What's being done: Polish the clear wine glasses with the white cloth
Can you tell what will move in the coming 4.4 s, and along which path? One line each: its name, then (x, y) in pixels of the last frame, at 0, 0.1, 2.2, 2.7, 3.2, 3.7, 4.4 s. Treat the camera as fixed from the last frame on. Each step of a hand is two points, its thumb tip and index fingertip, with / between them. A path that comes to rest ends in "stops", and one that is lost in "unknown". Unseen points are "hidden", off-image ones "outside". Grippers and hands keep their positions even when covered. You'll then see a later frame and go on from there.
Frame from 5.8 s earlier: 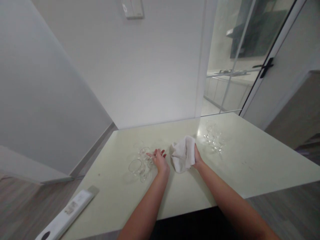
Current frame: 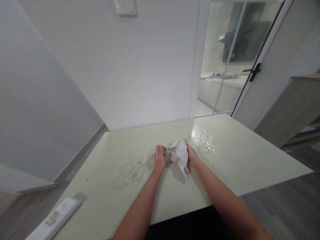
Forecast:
white cloth: (181, 157) (180, 158) (183, 167) (181, 163) (179, 159) (177, 155) (174, 166)
left hand: (161, 146)/(165, 151) (160, 146)/(164, 150) (162, 146)/(166, 151) (163, 146)/(167, 152) (178, 155)/(174, 155) (170, 150)/(168, 148) (166, 148)/(169, 145)
right hand: (183, 143)/(179, 147) (182, 145)/(179, 145) (177, 155)/(174, 155) unknown

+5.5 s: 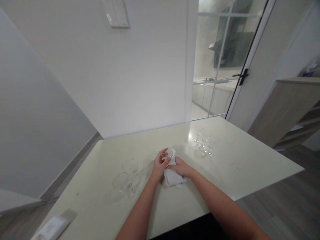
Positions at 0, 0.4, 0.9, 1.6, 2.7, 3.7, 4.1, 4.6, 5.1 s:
white cloth: (173, 173) (173, 175) (175, 172) (173, 171) (179, 182) (184, 163) (183, 163) (186, 163) (186, 162)
clear wine glass: (169, 157) (169, 159) (166, 156) (169, 154) (165, 154) (186, 142) (186, 142) (188, 142) (189, 142)
left hand: (168, 158)/(167, 150) (168, 158)/(166, 150) (167, 155)/(165, 149) (171, 159)/(161, 146) (168, 157)/(161, 147) (180, 167)/(180, 159) stops
right hand: (166, 167)/(165, 163) (167, 167)/(166, 163) (169, 161)/(168, 159) (172, 156)/(171, 154) (167, 166)/(165, 153) (182, 145)/(183, 142) (183, 146)/(185, 145) (185, 144)/(186, 141) (186, 143)/(187, 141)

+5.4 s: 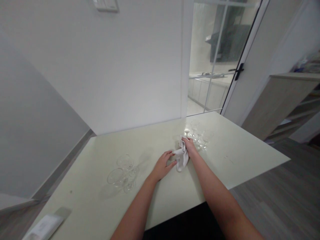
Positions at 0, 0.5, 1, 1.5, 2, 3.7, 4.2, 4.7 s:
white cloth: (182, 157) (181, 156) (179, 157) (168, 159) (166, 156) hidden hidden (174, 153)
clear wine glass: (126, 165) (126, 165) (126, 165) (126, 165) (126, 165) (126, 165) (140, 155) (166, 153)
left hand: (176, 162)/(176, 155) (176, 162)/(176, 155) (174, 158)/(170, 149) (158, 150)/(159, 153) (151, 150)/(154, 153) (148, 164)/(139, 161) (152, 154)/(146, 150) (169, 160)/(168, 160)
right hand: (182, 138)/(185, 137) (182, 138)/(187, 137) (177, 142)/(178, 140) (171, 146)/(173, 143) (173, 147)/(172, 145) unknown

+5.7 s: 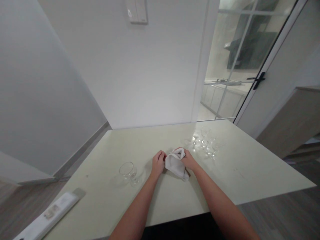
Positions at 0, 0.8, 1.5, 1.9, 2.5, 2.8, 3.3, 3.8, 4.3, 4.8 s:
left hand: (165, 153)/(166, 158) (161, 150)/(163, 156) (158, 150)/(161, 156) (163, 151)/(165, 159) stops
right hand: (175, 158)/(174, 154) (176, 152)/(176, 149) (179, 149)/(178, 148) (177, 159)/(176, 159) stops

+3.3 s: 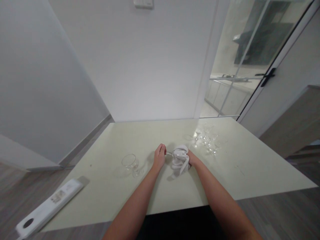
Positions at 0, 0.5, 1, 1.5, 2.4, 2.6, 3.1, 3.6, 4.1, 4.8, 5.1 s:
white cloth: (181, 161) (181, 160) (180, 160) (181, 160) (185, 147) (180, 154) (180, 153) (179, 160) (180, 160) (178, 159) hidden
clear wine glass: (176, 154) (176, 155) (176, 154) (176, 154) (169, 147) (172, 149) (172, 149) (176, 154) (176, 154) (175, 153) (176, 149)
right hand: (177, 154)/(177, 154) (177, 155)/(177, 153) (176, 155)/(177, 154) (176, 155)/(176, 154) (189, 140)/(183, 141) (177, 149)/(178, 144) (184, 141)/(181, 141) (177, 154)/(178, 153) (176, 155)/(176, 154) (176, 153)/(175, 153) unknown

